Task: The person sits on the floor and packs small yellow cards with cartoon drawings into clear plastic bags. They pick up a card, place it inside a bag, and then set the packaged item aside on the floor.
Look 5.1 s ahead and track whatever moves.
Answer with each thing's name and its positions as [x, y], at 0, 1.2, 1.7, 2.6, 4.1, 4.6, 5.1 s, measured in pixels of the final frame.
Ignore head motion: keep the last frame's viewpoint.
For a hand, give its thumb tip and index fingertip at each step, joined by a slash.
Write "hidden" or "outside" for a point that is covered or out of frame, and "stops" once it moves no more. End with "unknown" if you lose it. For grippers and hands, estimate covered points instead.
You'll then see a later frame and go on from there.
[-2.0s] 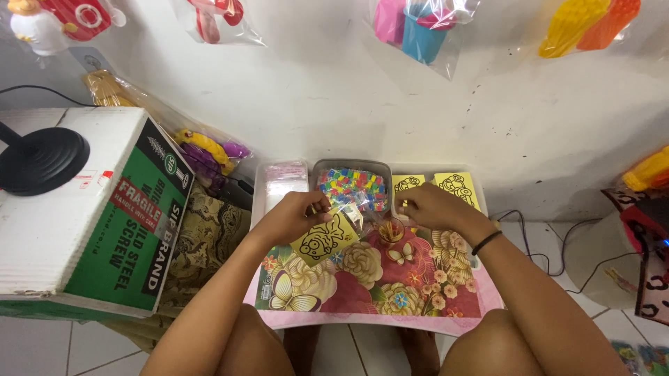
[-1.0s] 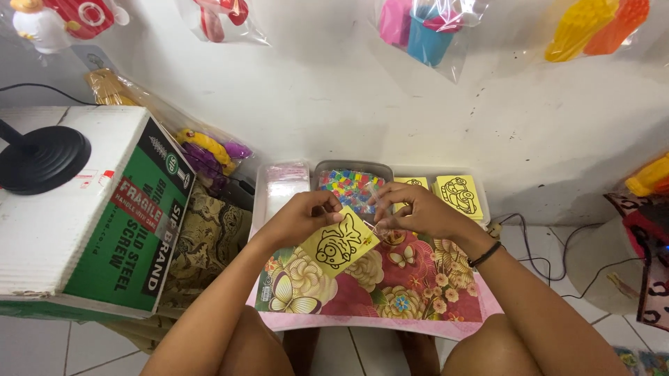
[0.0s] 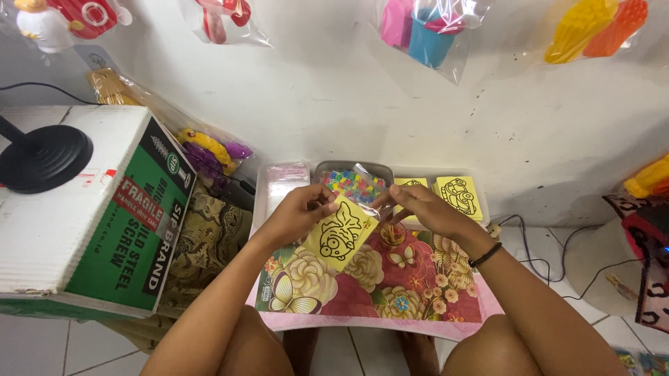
right hand: [391, 186]/[372, 209] [382, 197]/[371, 210] [383, 194]/[368, 200] [380, 200]/[368, 209] [373, 204]/[369, 209] stops

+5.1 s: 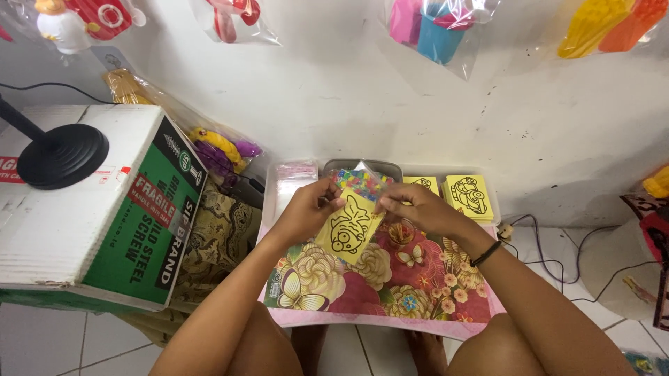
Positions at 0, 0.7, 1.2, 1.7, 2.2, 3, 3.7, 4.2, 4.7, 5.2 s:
yellow fish card in clear plastic bag: [350, 226] [324, 205] [322, 204] [323, 205] [321, 210] [329, 229] [336, 233] [339, 243] [343, 238] [348, 226]
small packet of colorful pieces: hidden hidden hidden hidden [367, 195] [373, 194] [354, 207] [350, 224] [355, 223] [359, 215]
left hand: [344, 202]/[340, 200] [318, 192]/[312, 187] [315, 191]/[310, 188] [317, 191]/[311, 188] [317, 195]/[312, 191] [330, 209]/[326, 205] [339, 212]/[335, 208] [349, 220]/[345, 216] [350, 210]/[351, 205] [339, 222]/[338, 214]
right hand: [381, 202]/[374, 211] [369, 211]/[372, 209] [362, 211]/[362, 211] [354, 206]/[353, 213] [362, 202]/[361, 205] [379, 188]/[374, 177] [360, 209]/[360, 192] [357, 221]/[353, 212] [357, 226]/[363, 218] [363, 214]/[372, 210]

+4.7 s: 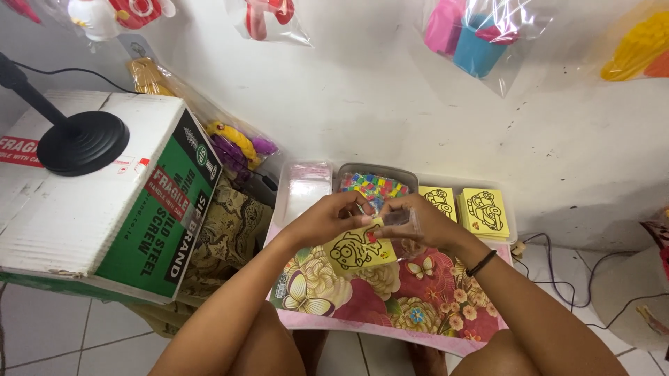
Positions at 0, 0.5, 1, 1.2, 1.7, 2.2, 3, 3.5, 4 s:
yellow fish card in clear plastic bag: [359, 247] [364, 235] [368, 233] [370, 234] [367, 232] [371, 231] [363, 197] [362, 198] [358, 208]
small packet of colorful pieces: [372, 232] [376, 224] [374, 224] [372, 224] [369, 225] [367, 223] [356, 199] [352, 206] [349, 217]
left hand: [369, 219]/[369, 213] [356, 230]/[355, 221] [360, 230]/[360, 220] [365, 228]/[364, 220] [361, 229]/[363, 220] [360, 228]/[364, 218] [352, 201]/[350, 189] [357, 205]/[357, 185] [359, 208]/[359, 201]
right hand: [374, 235]/[380, 228] [381, 224]/[389, 220] [377, 224]/[388, 219] [374, 222]/[386, 216] [377, 223]/[381, 220] [371, 224]/[378, 219] [428, 165]/[407, 175] [383, 204]/[380, 206] [380, 212]/[378, 217]

